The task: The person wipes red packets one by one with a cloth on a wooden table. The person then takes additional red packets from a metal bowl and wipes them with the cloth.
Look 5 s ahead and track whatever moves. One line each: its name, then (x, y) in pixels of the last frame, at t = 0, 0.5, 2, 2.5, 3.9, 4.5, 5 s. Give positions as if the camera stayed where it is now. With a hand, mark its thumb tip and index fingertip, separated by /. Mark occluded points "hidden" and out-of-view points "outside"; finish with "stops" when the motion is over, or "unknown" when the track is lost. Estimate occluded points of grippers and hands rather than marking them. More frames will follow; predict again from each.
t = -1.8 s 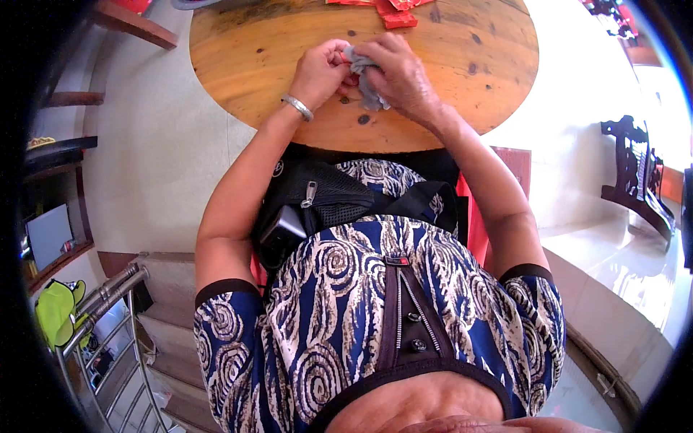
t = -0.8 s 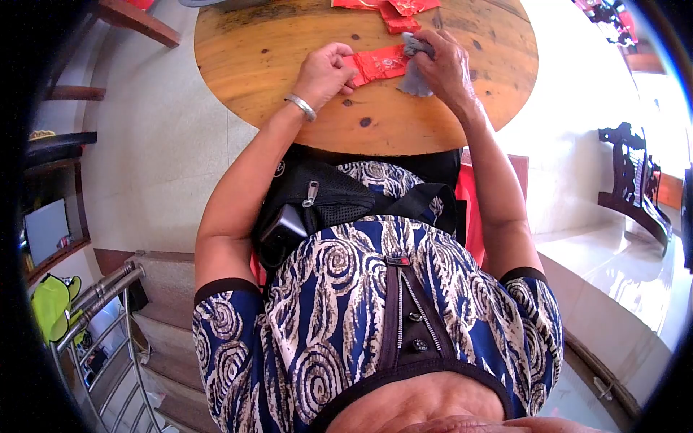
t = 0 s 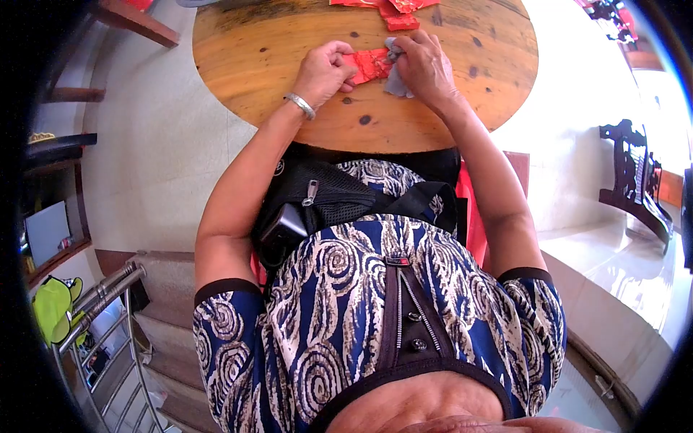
grey cloth: (395, 70) (393, 67) (382, 74) (406, 69) (411, 68) (412, 67) (416, 42)
left hand: (357, 68)/(354, 53) (354, 67)/(353, 55) (356, 68)/(353, 54) (355, 68)/(352, 53) (354, 67)/(352, 54) (345, 60)/(352, 47) (343, 50)/(354, 33)
right hand: (402, 55)/(393, 43) (401, 51)/(393, 36) (389, 58)/(381, 46) (415, 52)/(412, 40) (420, 50)/(417, 38) (423, 51)/(423, 38) (384, 62)/(384, 53)

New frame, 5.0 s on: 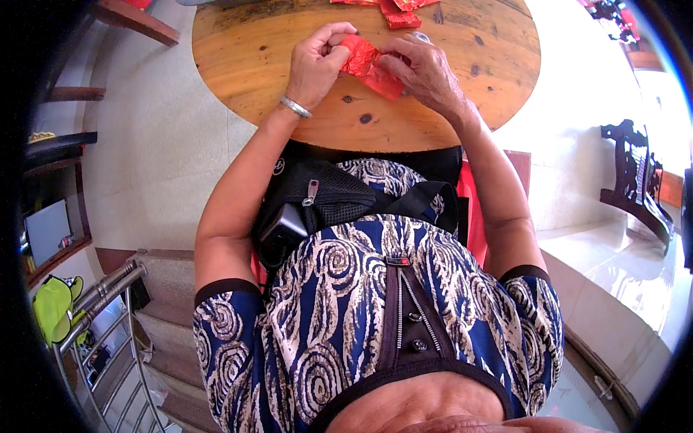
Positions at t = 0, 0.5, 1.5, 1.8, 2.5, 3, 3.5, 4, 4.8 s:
grey cloth: (418, 40) (418, 40) (416, 68) (412, 66) (375, 74) (399, 79) (373, 76) (389, 83) (381, 75)
red foil packet: (370, 66) (368, 60) (356, 63) (362, 69) (355, 83) (362, 72) (353, 85) (362, 78) (358, 80)
left hand: (344, 49)/(355, 31) (359, 44)/(354, 28) (361, 61)/(361, 44) (359, 70)/(353, 53) (362, 75)/(354, 63) (362, 72)/(358, 59) stops
right hand: (385, 61)/(386, 51) (386, 55)/(382, 56) (421, 60)/(417, 38) (419, 54)/(410, 34) (376, 56)/(365, 43) (402, 63)/(395, 48) (378, 60)/(367, 44) (394, 64)/(383, 49) (386, 59)/(379, 43)

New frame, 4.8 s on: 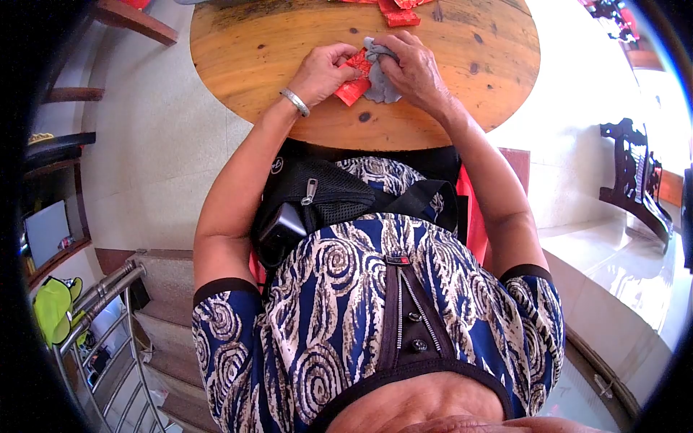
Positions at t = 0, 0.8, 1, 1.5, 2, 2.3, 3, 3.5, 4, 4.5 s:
grey cloth: (380, 74) (384, 81) (384, 82) (385, 85) (392, 90) (394, 90) (392, 64) (369, 75) (391, 79) (368, 79)
right hand: (384, 57)/(377, 41) (387, 57)/(382, 49) (386, 59)/(382, 49) (389, 62)/(383, 52) (391, 66)/(390, 61) (390, 67)/(390, 60) (397, 48)/(392, 31) (371, 56)/(367, 44) (392, 60)/(386, 46) (368, 64)/(360, 52)

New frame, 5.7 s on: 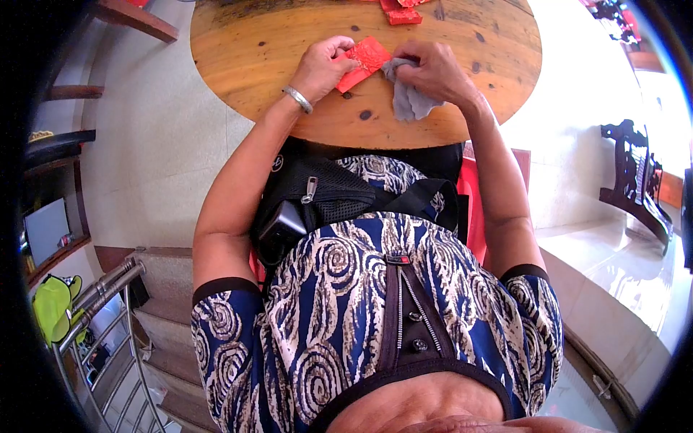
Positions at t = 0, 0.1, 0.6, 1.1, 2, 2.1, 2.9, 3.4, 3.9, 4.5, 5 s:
grey cloth: (407, 92) (405, 78) (388, 81) (406, 93) (413, 100) (413, 98) (404, 77) (383, 86) (396, 73) (393, 73) (384, 70)
left hand: (359, 64)/(356, 47) (359, 64)/(356, 47) (357, 65)/(357, 50) (357, 65)/(358, 50) (357, 63)/(355, 48) (357, 62)/(356, 47) (356, 59)/(354, 45) (349, 48)/(352, 40) (352, 50)/(356, 41) (353, 49)/(357, 40) (359, 57)/(361, 44)
right hand: (402, 71)/(395, 62) (406, 56)/(400, 46) (389, 59)/(379, 45) (392, 69)/(390, 60) (401, 75)/(393, 70) (402, 75)/(392, 69) (404, 53)/(406, 42) (384, 68)/(379, 54) (399, 51)/(402, 38) (398, 51)/(398, 39) (390, 53)/(383, 37)

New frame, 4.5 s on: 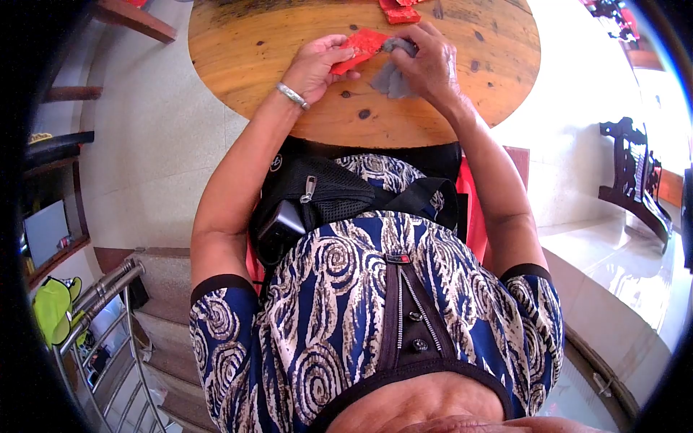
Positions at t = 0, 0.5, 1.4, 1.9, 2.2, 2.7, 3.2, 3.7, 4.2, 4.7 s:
red foil packet: (358, 51) (356, 64) (360, 64) (356, 75) (360, 71) (358, 54) (389, 38) outside outside hidden
left hand: (351, 47)/(356, 39) (357, 55)/(359, 43) (358, 57)/(357, 44) (361, 64)/(365, 53) (359, 65)/(360, 50) (348, 46)/(353, 30) (334, 25)/(343, 28) (340, 42)/(340, 41) (346, 47)/(345, 41) (345, 45)/(345, 40)
right hand: (397, 49)/(397, 37) (388, 51)/(382, 35) (391, 52)/(385, 38) (380, 56)/(372, 44) (384, 52)/(378, 41) (391, 50)/(393, 26) (397, 18)/(394, 20) outside outside (385, 4)/outside

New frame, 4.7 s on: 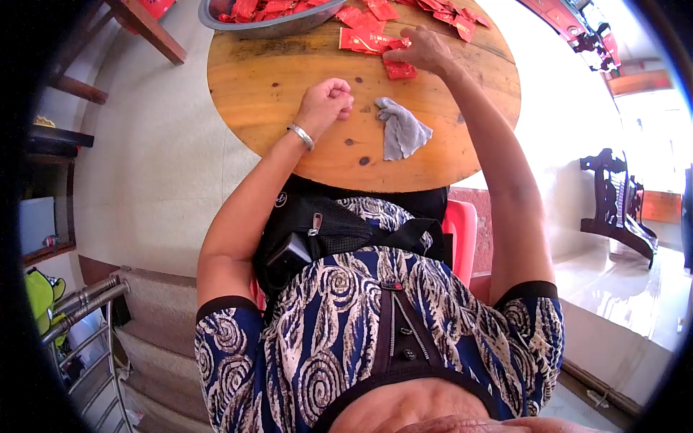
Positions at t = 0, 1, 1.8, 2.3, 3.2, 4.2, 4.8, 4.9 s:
grey cloth: (402, 129) (402, 129) (402, 117) (372, 121) (412, 130) (398, 126) (368, 124) (369, 124)
red foil packet: (402, 44) (352, 74) (361, 98) (363, 120) (376, 114) (375, 107) (374, 97) (359, 109)
left hand: (351, 96)/(351, 91) (337, 78)/(349, 73) (339, 89)/(345, 88) (362, 104)/(364, 109) (354, 103)/(353, 106) (359, 105)/(358, 107) stops
right hand: (387, 59)/(399, 34) (355, 98)/(354, 69) (404, 115)/(400, 95) (378, 114)/(370, 98) (415, 117)/(412, 104) (402, 117)/(400, 103) (374, 116)/(367, 106) (377, 114)/(371, 102)

